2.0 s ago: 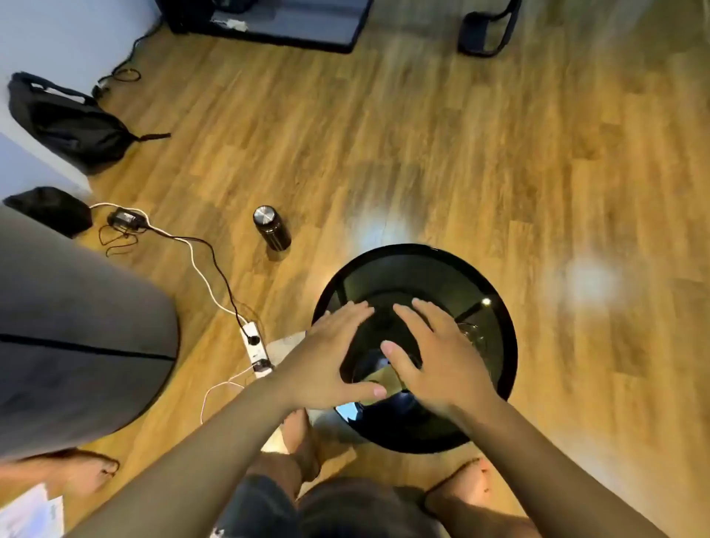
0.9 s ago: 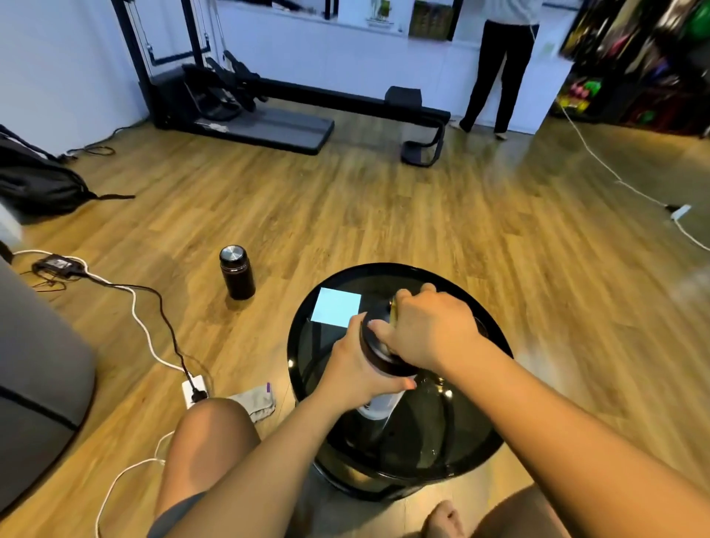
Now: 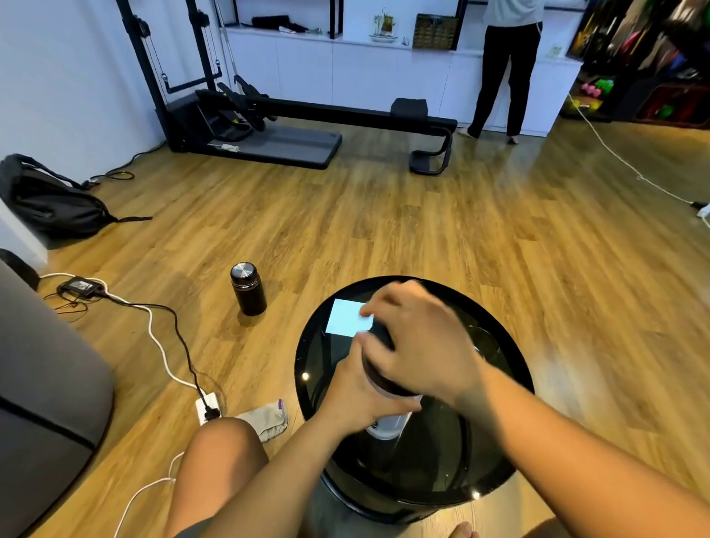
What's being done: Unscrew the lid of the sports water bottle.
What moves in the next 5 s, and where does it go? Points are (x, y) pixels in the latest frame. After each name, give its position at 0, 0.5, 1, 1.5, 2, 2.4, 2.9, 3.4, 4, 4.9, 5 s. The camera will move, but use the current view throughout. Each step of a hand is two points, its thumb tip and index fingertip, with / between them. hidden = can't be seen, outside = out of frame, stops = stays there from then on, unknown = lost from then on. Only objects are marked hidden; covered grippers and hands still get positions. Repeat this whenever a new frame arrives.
left hand: (410, 403)/(386, 347) (395, 403)/(373, 353) (407, 406)/(386, 357) (411, 409)/(395, 352) (401, 401)/(390, 363) (416, 408)/(386, 344) (411, 408)/(384, 343) (410, 408)/(384, 342) (413, 409)/(385, 347) (418, 400)/(389, 342) (417, 408)/(384, 342)
right hand: (357, 335)/(362, 318) (335, 382)/(335, 364) (356, 380)/(339, 372) (355, 366)/(355, 359) (334, 377)/(357, 381) (343, 347)/(368, 334) (377, 312)/(398, 309) (364, 318)/(380, 311) (384, 308)/(404, 311) (327, 356)/(321, 326) (363, 317)/(366, 303)

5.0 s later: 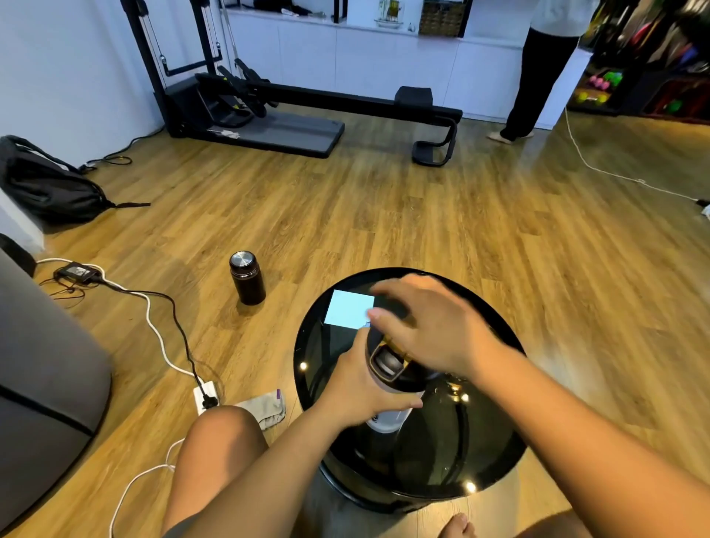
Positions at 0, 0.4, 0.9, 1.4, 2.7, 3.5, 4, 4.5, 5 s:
left hand: (418, 402)/(385, 334) (422, 402)/(393, 337) (423, 394)/(395, 347) (417, 401)/(392, 339) (416, 404)/(387, 334) (426, 409)/(393, 348) (428, 401)/(391, 343) (420, 401)/(393, 332) (423, 404)/(386, 329)
right hand: (366, 309)/(368, 295) (313, 358)/(316, 347) (325, 356)/(330, 344) (321, 339)/(331, 328) (380, 296)/(395, 299) (317, 350)/(322, 339) (306, 350)/(307, 335) (320, 338)/(320, 325) (315, 350)/(314, 331)

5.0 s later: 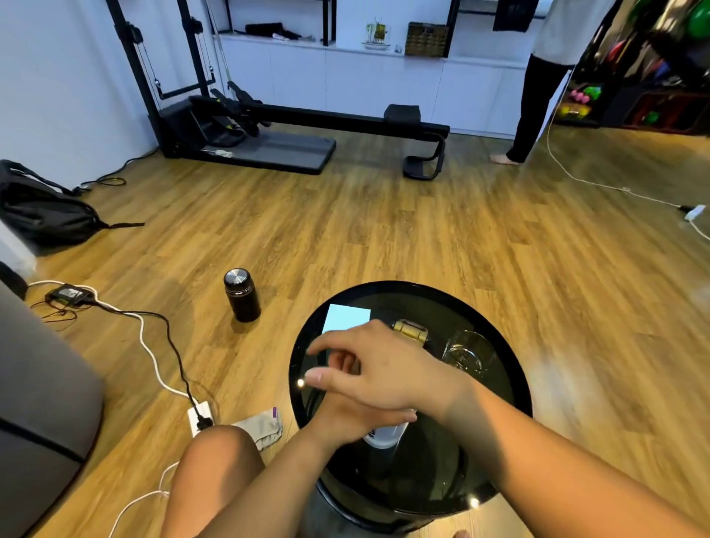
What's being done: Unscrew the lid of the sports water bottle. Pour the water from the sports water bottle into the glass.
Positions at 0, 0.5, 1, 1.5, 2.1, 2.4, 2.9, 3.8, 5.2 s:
translucent plastic shaker bottle: (386, 427) (387, 427) (385, 420) (386, 418) (386, 418) (387, 417) (395, 393) (403, 390) (412, 327)
black bottle lid with gold flip cap: (395, 365) (395, 364) (394, 370) (394, 369) (396, 366) (395, 365) (478, 306) (521, 435) (497, 415)
left hand: (417, 417)/(379, 343) (413, 413)/(385, 342) (412, 414)/(382, 344) (414, 413)/(385, 343) (415, 415)/(384, 347) (417, 415)/(387, 347) (417, 418)/(384, 350) (433, 413)/(383, 341) (417, 362)/(446, 306)
right hand: (308, 366)/(307, 347) (313, 358)/(316, 350) (319, 354)/(318, 332) (335, 338)/(336, 324) (357, 332)/(368, 306) (346, 338)/(352, 296) (461, 324)/(467, 282) (555, 414)/(516, 407) (525, 394)/(492, 391)

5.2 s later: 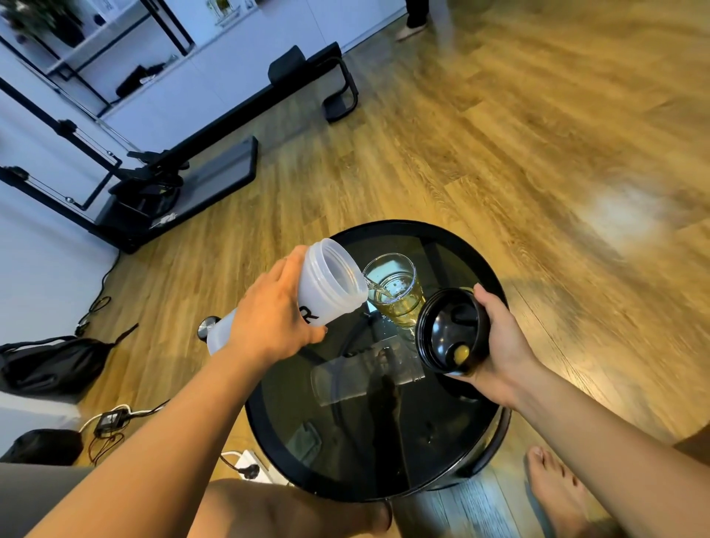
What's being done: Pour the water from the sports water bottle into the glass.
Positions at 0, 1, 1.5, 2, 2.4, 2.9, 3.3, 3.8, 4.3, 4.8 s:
translucent plastic shaker bottle: (291, 302) (282, 295) (279, 292) (278, 292) (276, 289) (278, 287) (276, 286) stops
left hand: (323, 334)/(317, 254) (316, 328)/(310, 246) (312, 325)/(306, 244) (313, 325)/(306, 245) (312, 321)/(305, 240) (313, 319)/(307, 237) (314, 318)/(307, 234) stops

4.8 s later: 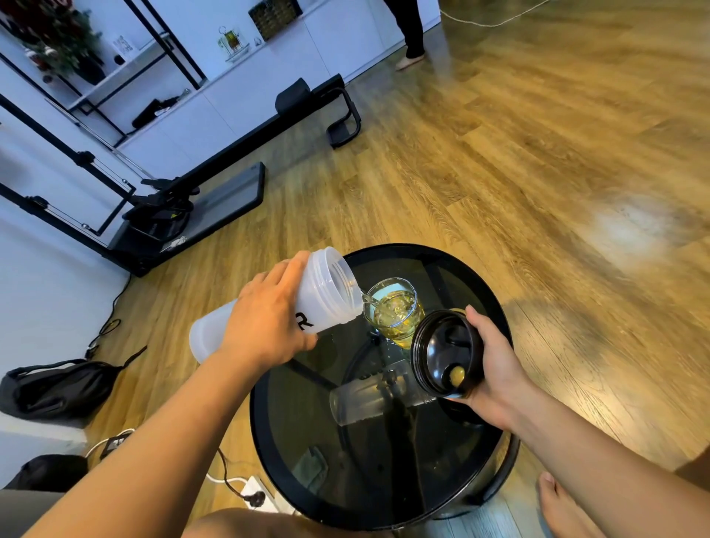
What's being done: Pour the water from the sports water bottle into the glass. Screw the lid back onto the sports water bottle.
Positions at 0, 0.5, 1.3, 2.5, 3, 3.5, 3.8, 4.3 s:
translucent plastic shaker bottle: (278, 308) (278, 305) (277, 274) (293, 266) (303, 328) (288, 420) (292, 417) (283, 430)
black bottle lid with gold flip cap: (446, 354) (446, 354) (447, 353) (446, 353) (448, 355) (432, 403) (414, 425) (353, 411)
left hand: (316, 338)/(311, 258) (315, 335)/(312, 253) (307, 314)/(340, 243) (321, 305)/(355, 234) (339, 336)/(274, 277) (324, 426)/(250, 392) (335, 431)/(251, 395) (330, 439)/(237, 403)
right hand: (459, 312)/(434, 329) (458, 312)/(433, 329) (460, 313)/(434, 330) (458, 312)/(434, 329) (460, 311)/(433, 330) (437, 356)/(408, 375) (414, 383)/(399, 397) (307, 379)/(342, 353)

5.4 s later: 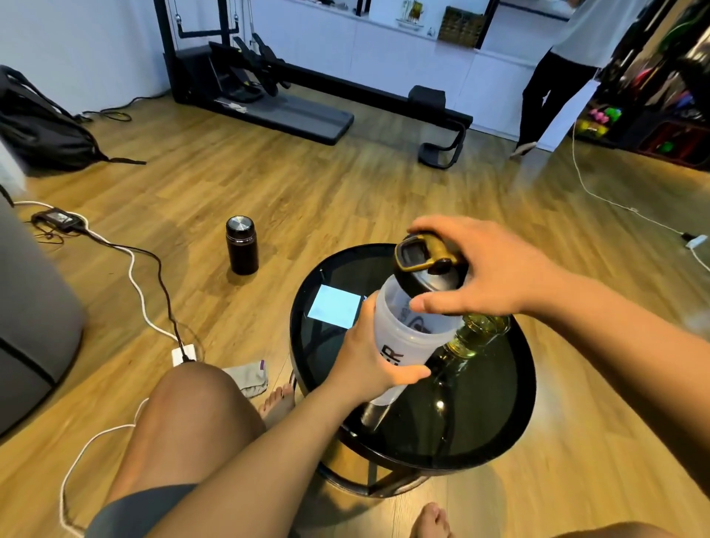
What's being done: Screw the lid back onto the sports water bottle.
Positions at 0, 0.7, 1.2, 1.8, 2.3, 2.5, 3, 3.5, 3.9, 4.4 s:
translucent plastic shaker bottle: (404, 342) (391, 357) (390, 357) (396, 362) (395, 361) (393, 359) (394, 360) (402, 363) (401, 366) (404, 359)
black bottle lid with gold flip cap: (430, 270) (409, 298) (404, 300) (409, 300) (411, 303) (408, 306) (408, 308) (418, 306) stops
left hand: (423, 370)/(391, 295) (433, 357)/(390, 282) (426, 356)/(383, 283) (421, 353)/(392, 296) (428, 356)/(394, 286) (431, 355)/(389, 287) (430, 354)/(395, 301) (440, 356)/(397, 296) (437, 357)/(398, 301) (449, 352)/(397, 297)
right hand: (412, 302)/(404, 229) (391, 324)/(388, 259) (387, 328)/(380, 267) (377, 318)/(382, 274) (388, 331)/(376, 269) (384, 309)/(371, 267) (379, 290)/(376, 268) (384, 279)/(390, 263) (385, 300)/(379, 273) (379, 288)/(392, 267)

